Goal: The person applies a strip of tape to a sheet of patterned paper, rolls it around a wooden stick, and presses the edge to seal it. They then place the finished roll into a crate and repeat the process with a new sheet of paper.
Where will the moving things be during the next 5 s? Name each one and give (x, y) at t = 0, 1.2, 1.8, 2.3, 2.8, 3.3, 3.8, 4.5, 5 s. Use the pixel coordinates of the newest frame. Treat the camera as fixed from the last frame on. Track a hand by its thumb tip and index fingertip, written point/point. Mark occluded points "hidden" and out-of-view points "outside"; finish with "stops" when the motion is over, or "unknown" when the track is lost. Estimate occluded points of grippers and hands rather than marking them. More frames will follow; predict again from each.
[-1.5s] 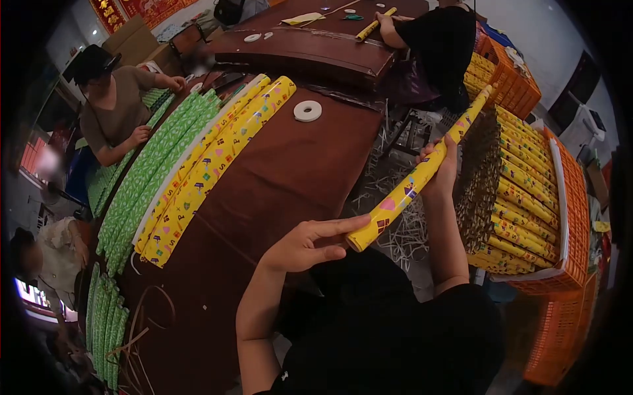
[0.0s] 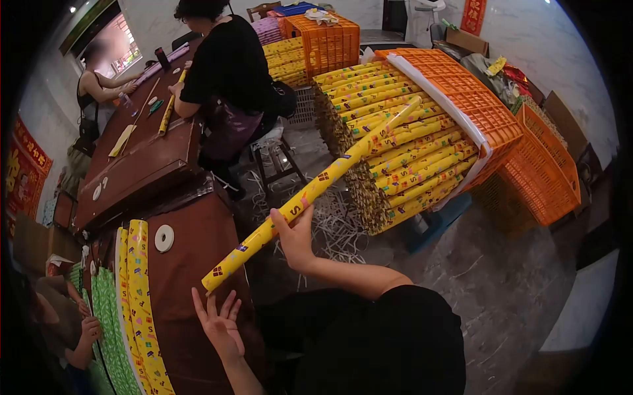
finished yellow patterned paper roll: (315, 188) (393, 155) (409, 135) (409, 136) (414, 132) (404, 144) (404, 144) (418, 141) (427, 129)
left hand: (213, 317)/(200, 287) (304, 196)/(304, 192) (349, 166)/(347, 164) (355, 166)/(354, 166) (361, 161)/(360, 163) (320, 196)/(322, 193) (277, 300)/(277, 292) (359, 178)/(351, 159) (378, 178)/(367, 172)
right hand: (275, 210)/(291, 199) (316, 243)/(314, 246) (303, 260)/(302, 252) (297, 265)/(289, 263) (343, 199)/(351, 204) (307, 242)/(313, 238) (214, 308)/(224, 301) (462, 148)/(454, 142) (481, 158)/(479, 145)

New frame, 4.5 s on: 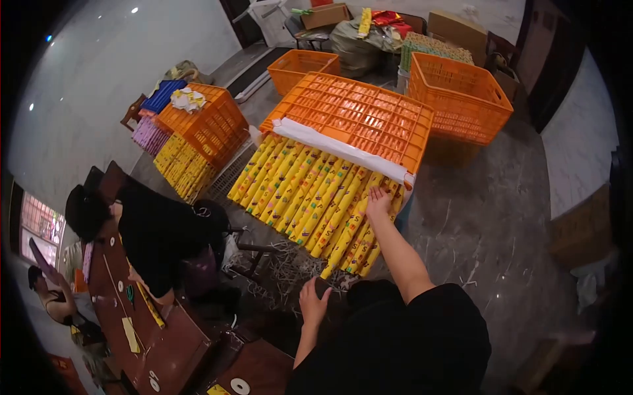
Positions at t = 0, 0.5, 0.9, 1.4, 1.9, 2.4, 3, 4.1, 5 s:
finished yellow patterned paper roll: (351, 227) (354, 221) (354, 221) (351, 215) (351, 222) (350, 218) (354, 213) (354, 221) (349, 216)
left hand: (330, 289)/(314, 277) (338, 265)/(327, 260) (338, 266)/(332, 256) (325, 264)/(323, 257) (325, 263)/(333, 267) (326, 248)/(333, 254) (334, 236)/(340, 242) (342, 260)/(328, 260) (308, 298)/(314, 295)
right hand: (387, 189)/(377, 185) (408, 184)/(400, 170) (404, 169)/(397, 157) (403, 170)/(394, 158) (404, 170)/(395, 159) (404, 170)/(394, 159) (402, 172)/(393, 161) (370, 216)/(395, 211) (345, 227)/(361, 212)

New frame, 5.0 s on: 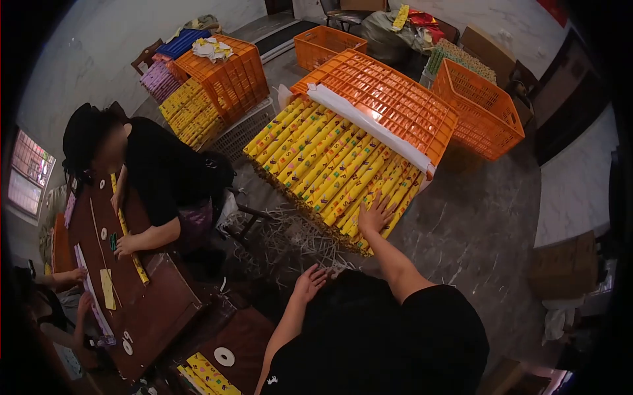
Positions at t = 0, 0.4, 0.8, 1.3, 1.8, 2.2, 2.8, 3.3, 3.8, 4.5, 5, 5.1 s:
yellow patterned paper sheet with white backing: (213, 375) (213, 375) (213, 375) (213, 375) (213, 375) (213, 375) (213, 375) (213, 375) (213, 375) outside stops
left hand: (314, 267)/(318, 266) (311, 282)/(312, 281) (339, 311)/(336, 313) (363, 344)/(361, 342) (372, 380)/(374, 378) (393, 366)/(394, 363) (373, 361)/(376, 357) (379, 360)/(380, 359) outside outside outside outside
right hand: (363, 202)/(381, 190) (327, 256)/(306, 248) (333, 235)/(315, 230) (360, 312)/(355, 306) (334, 343)/(329, 341) (356, 316)/(351, 311) (325, 323)/(320, 317) (341, 394)/(347, 393) outside outside outside outside

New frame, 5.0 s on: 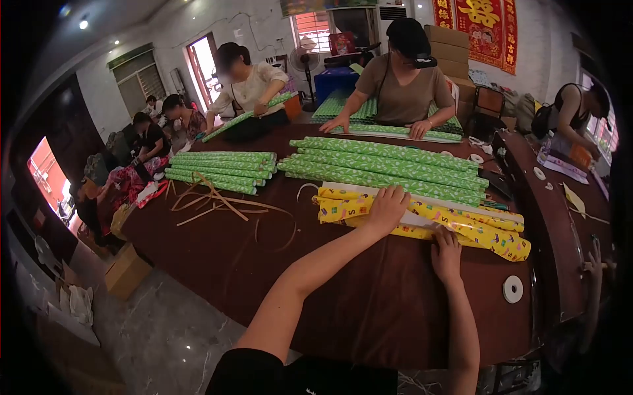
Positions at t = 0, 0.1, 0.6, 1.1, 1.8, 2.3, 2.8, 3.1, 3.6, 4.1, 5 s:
yellow patterned paper sheet with white backing: (425, 231) (427, 228) (416, 234) (396, 265) (369, 309) (378, 311) (374, 309) (374, 307) (376, 307) (381, 308) (386, 311)
left hand: (403, 207)/(407, 197) (406, 214)/(409, 205) (394, 243)/(400, 227) (352, 283)/(363, 264) (325, 320)/(327, 315) (336, 338)/(344, 324) (335, 335)/(339, 320) (338, 334)/(335, 319) (339, 331)/(337, 316) (342, 334)/(343, 319) (351, 333)/(351, 318)
right hand: (434, 247)/(438, 232) (435, 246)/(440, 228) (434, 244)/(432, 231) (421, 286)/(425, 266) (404, 342)/(407, 329) (409, 344)/(409, 330) (403, 344)/(402, 327) (402, 342)/(404, 324) (404, 340)/(405, 324) (407, 342)/(411, 325) (409, 339)/(411, 325)

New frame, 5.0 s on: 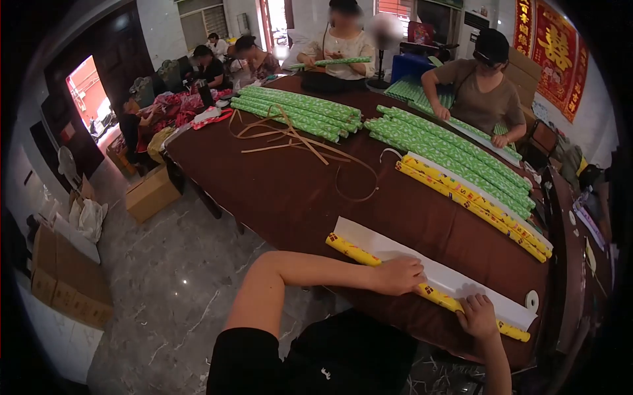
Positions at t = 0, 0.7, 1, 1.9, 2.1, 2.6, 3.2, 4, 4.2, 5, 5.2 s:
yellow patterned paper sheet with white backing: (435, 286) (438, 287) (439, 288) (463, 296) (451, 295) (432, 297) (433, 297) (430, 290) (430, 290) (426, 293) (424, 293)
white tape roll: (532, 301) (532, 301) (532, 301) (532, 301) (532, 301) (515, 275) (387, 256) (388, 249) (394, 256) (420, 263) (414, 266)
left hand: (417, 295)/(421, 280) (419, 295)/(431, 279) (418, 295)/(429, 280) (421, 289)/(429, 275) (417, 294)/(427, 280) (417, 306)/(427, 292) (418, 307)/(425, 292) (372, 267)/(368, 258) (366, 262)/(365, 257) (349, 247)/(345, 245) (344, 242)/(340, 240)
right hand: (456, 314)/(463, 300) (457, 311)/(462, 297) (454, 312)/(461, 297) (481, 288)/(492, 284) (530, 304)/(533, 305) (515, 282)/(517, 281) (396, 251)/(387, 256) (384, 271)/(390, 253) (385, 269)/(395, 252) (410, 266)/(401, 262) (402, 268)/(395, 266)

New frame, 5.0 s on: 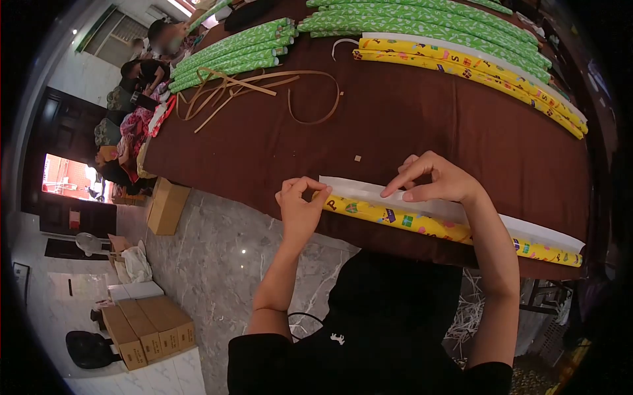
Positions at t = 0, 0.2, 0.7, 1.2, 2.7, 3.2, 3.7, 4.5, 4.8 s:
yellow patterned paper sheet with white backing: (443, 222) (440, 223) (443, 223) (445, 226) (428, 220) (432, 215) (436, 215) (437, 221) (451, 223)
white tape roll: (417, 193) (415, 192) (415, 194) (410, 195) hidden hidden hidden (429, 191) (513, 211)
left hand: (327, 189)/(321, 188) (319, 184)/(313, 184) (324, 181)/(318, 179) (323, 180)/(320, 180) (381, 213)/(376, 204) (387, 211)/(378, 198) (389, 211)/(379, 200) (383, 211)/(378, 194) (383, 210)/(378, 192)
right hand: (404, 202)/(391, 197) (399, 199)/(391, 198) (399, 205)/(393, 199) (394, 199)/(390, 197) (387, 197)/(394, 199) (388, 197)/(387, 193) (388, 200)/(381, 188) (424, 196)/(422, 168) (500, 210)/(507, 186)

